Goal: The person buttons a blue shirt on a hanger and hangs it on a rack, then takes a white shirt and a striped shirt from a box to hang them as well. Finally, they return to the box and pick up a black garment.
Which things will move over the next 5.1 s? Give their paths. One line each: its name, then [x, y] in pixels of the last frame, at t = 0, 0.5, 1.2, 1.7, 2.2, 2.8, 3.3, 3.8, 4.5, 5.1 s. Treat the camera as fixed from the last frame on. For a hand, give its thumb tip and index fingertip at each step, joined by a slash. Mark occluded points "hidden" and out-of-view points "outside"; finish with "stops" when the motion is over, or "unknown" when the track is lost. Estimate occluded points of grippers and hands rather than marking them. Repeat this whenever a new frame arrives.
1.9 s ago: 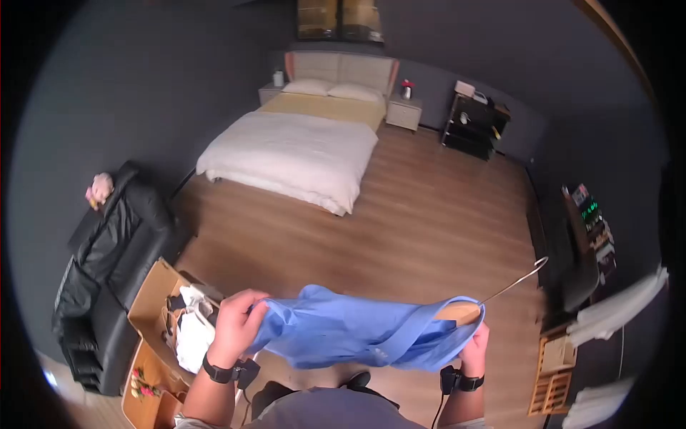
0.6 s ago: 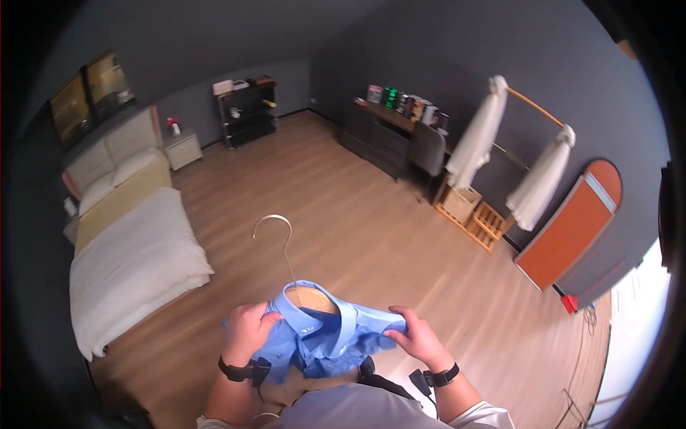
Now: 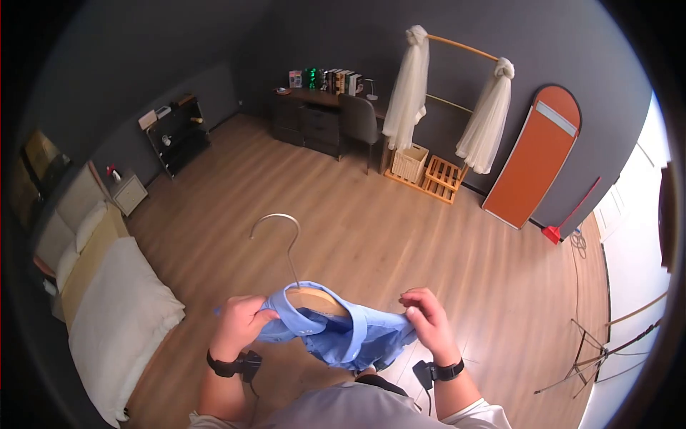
blue shirt on a wooden hanger: [334, 332] [445, 260] [462, 184] [439, 147] [451, 130] [438, 99] [437, 66] [436, 66] [440, 71] [439, 72]
left hand: [282, 314]/[270, 309] [412, 227]/[403, 225] [426, 165]/[425, 157] [407, 137]/[404, 132] [427, 119]/[424, 117] [422, 93]/[418, 93] [429, 56]/[425, 56] [428, 61]/[425, 60] [443, 68]/[445, 64] [439, 71]/[437, 72]
right hand: [402, 310]/[402, 300] [478, 271]/[477, 268] [495, 194]/[493, 193] [467, 156]/[471, 160] [471, 137]/[474, 140] [454, 104]/[458, 105] [450, 74]/[452, 74] [444, 69]/[444, 67] [435, 77]/[437, 77] [443, 78]/[444, 81]

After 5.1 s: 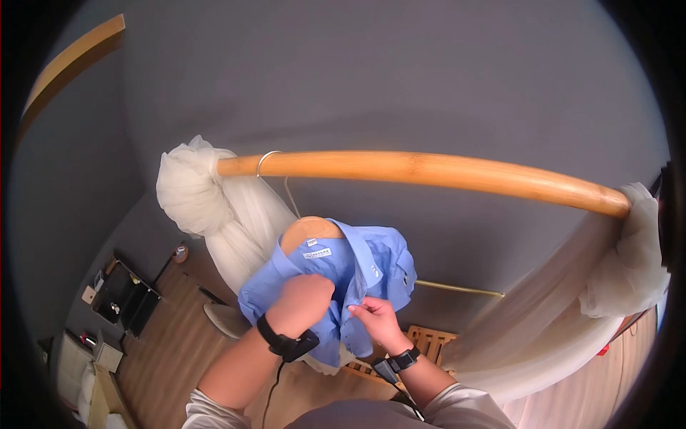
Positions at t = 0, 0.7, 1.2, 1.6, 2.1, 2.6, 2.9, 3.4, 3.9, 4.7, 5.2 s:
blue shirt on a wooden hanger: [334, 284] [328, 296] [322, 295] [324, 294] [321, 296] [325, 299] [324, 297] [326, 299] [314, 301] [323, 312] [324, 309]
left hand: [325, 297]/[321, 298] [314, 314]/[309, 310] [319, 309]/[316, 306] [322, 307]/[320, 305] [325, 311]/[320, 308] [322, 325]/[312, 325] [324, 315]/[315, 318] [323, 325]/[313, 322] [297, 308]/[296, 306] [317, 310]/[308, 310] [315, 307]/[314, 309]
right hand: [350, 306]/[354, 316] [341, 318]/[340, 319] [333, 316]/[334, 321] [327, 318]/[335, 323] [334, 321]/[338, 322] [334, 326]/[337, 324] [330, 323]/[337, 323] [338, 318]/[340, 315] [356, 296]/[356, 301] [335, 317]/[329, 315] [330, 317]/[329, 317]

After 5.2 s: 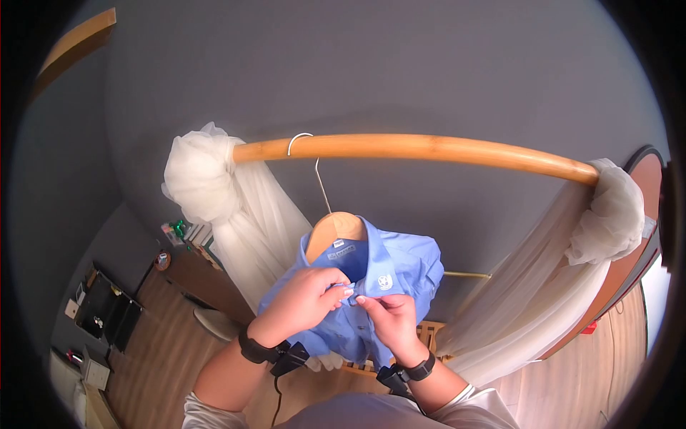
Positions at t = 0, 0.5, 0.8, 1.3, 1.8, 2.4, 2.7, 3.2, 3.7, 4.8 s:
left hand: [348, 290]/[345, 292] [348, 291]/[343, 293] [347, 286]/[345, 277] [347, 284]/[346, 271] [345, 285]/[350, 274] [359, 287]/[360, 277] [363, 289]/[363, 273] [352, 288]/[353, 271] [348, 284]/[349, 265] [351, 296]/[354, 271]
right hand: [358, 301]/[356, 301] [365, 301]/[358, 298] [365, 288]/[358, 292] [362, 288]/[355, 287] [354, 301]/[355, 294] [360, 305]/[368, 295] [363, 299]/[370, 289] [359, 300]/[366, 293] [356, 293]/[363, 290] [361, 299]/[366, 291]

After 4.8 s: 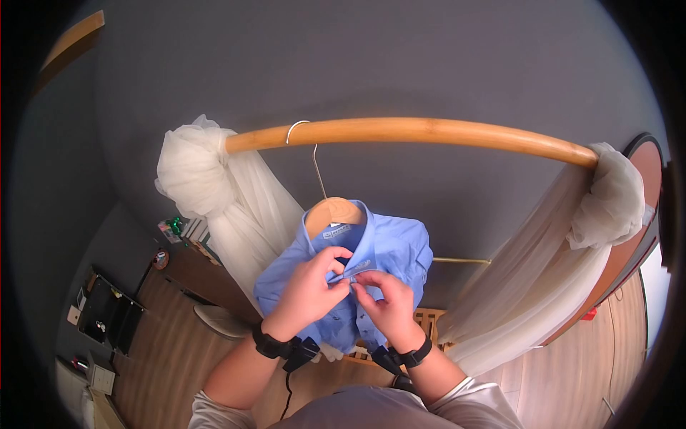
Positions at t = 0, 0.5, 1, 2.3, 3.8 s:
blue shirt on a wooden hanger: [347, 273] [344, 276] [351, 270] [323, 282] [318, 293]
left hand: [346, 283]/[348, 257] [352, 287]/[357, 261] [358, 295]/[363, 267] [275, 283]/[259, 290] [268, 295]/[256, 305]
right hand: [357, 286]/[362, 277] [360, 290]/[369, 276] [362, 295]/[364, 283] [347, 221]/[362, 212] [329, 222]/[345, 215]

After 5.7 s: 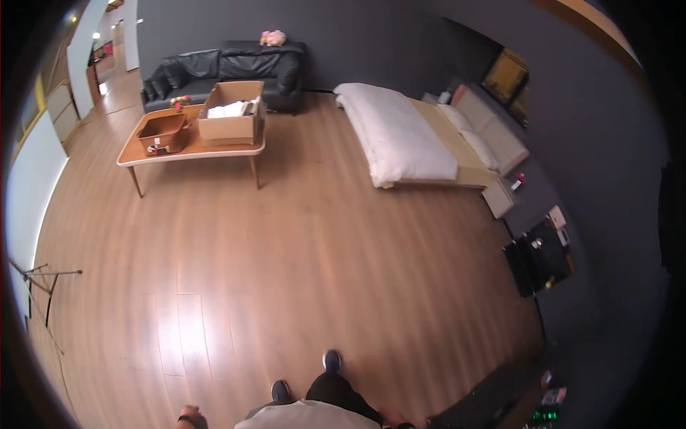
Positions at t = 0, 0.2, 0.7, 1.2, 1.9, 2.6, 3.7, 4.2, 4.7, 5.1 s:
white shirt: [225, 110] [225, 110] [225, 110] [225, 110] [225, 110] [228, 110] [223, 71] [237, 81] [243, 104] [239, 90]
left hand: [202, 412]/[199, 407] [195, 407]/[193, 409] [224, 355]/[225, 359] [198, 260]/[199, 264] [185, 162]/[184, 168] [238, 107]/[242, 107] [218, 57]/[221, 55] [215, 92]/[215, 96] [224, 120]/[221, 127] [224, 104]/[225, 106]
right hand: [380, 409]/[377, 412] [380, 375]/[376, 382] [346, 258]/[346, 260] [290, 188]/[292, 192] [275, 136]/[278, 139] [257, 111]/[261, 115] [223, 71]/[222, 73] [251, 51]/[246, 56] [277, 83]/[274, 88] [264, 77]/[257, 81]

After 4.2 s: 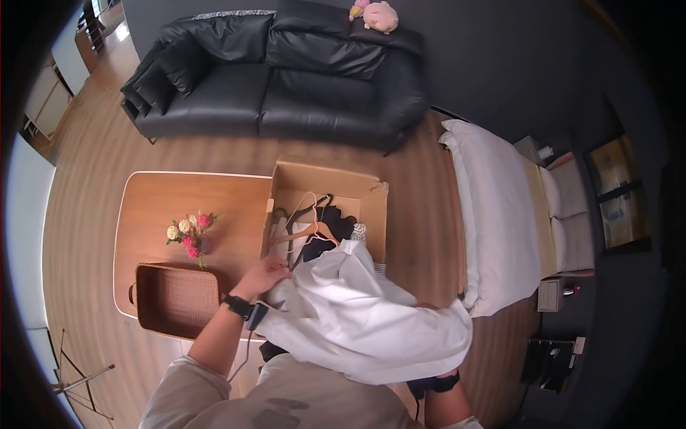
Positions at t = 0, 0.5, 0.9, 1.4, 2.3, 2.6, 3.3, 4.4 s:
white shirt: [364, 316] [361, 327] [365, 333] [378, 362] outside outside outside outside
pink plastic hanger: [302, 249] [303, 247] [316, 242] [470, 371] hidden outside outside outside
left hand: [285, 270]/[281, 263] [298, 269]/[289, 270] [304, 275]/[305, 273] [391, 405]/[409, 395] unknown
right hand: [449, 312]/[425, 313] [457, 372]/[444, 366] [445, 388]/[427, 381] outside/[406, 414] outside unknown

